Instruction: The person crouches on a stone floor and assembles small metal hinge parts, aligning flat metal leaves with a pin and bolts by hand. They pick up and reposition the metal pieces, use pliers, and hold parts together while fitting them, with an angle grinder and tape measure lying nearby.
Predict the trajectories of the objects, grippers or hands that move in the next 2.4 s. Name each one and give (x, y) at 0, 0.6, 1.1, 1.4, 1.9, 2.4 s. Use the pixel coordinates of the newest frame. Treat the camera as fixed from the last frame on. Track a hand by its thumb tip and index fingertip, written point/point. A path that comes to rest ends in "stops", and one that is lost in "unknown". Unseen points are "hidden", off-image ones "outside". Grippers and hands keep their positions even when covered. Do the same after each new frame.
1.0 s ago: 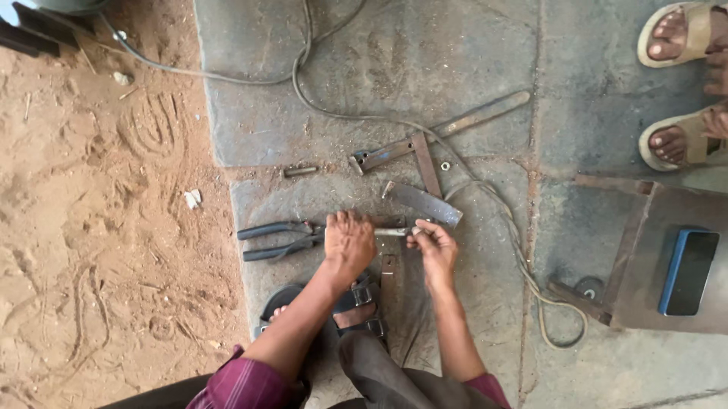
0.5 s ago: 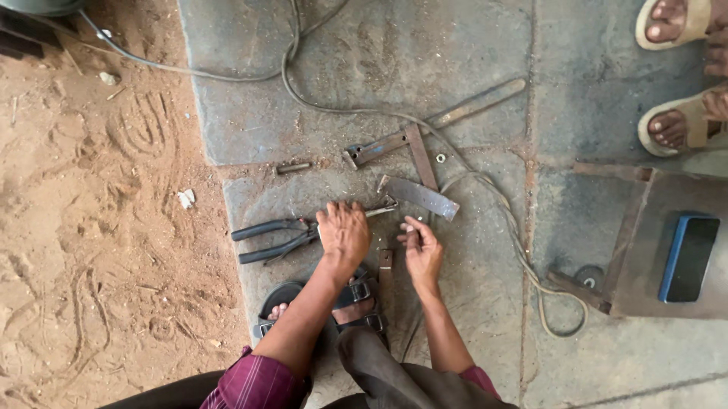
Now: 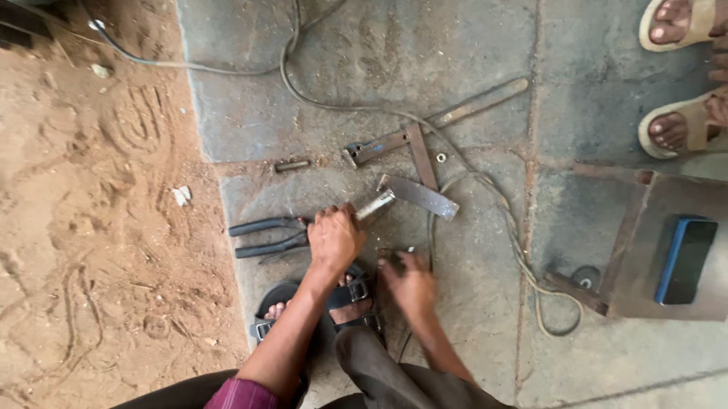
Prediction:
small rusty hinge leaf: (387, 257) (392, 213) (399, 217) (399, 217) (388, 220) (385, 217)
black-handled pliers: (275, 236) (275, 236) (282, 222) stops
left hand: (356, 220)/(350, 214) (368, 229)/(364, 213) (361, 244)/(357, 229) (366, 229)/(369, 206) (371, 222)/(371, 215) (376, 228)/(366, 218)
right hand: (383, 263)/(401, 253) (379, 233)/(404, 212) (397, 235)/(409, 224) (395, 236)/(411, 219) (380, 236)/(394, 225) (377, 228)/(393, 218)

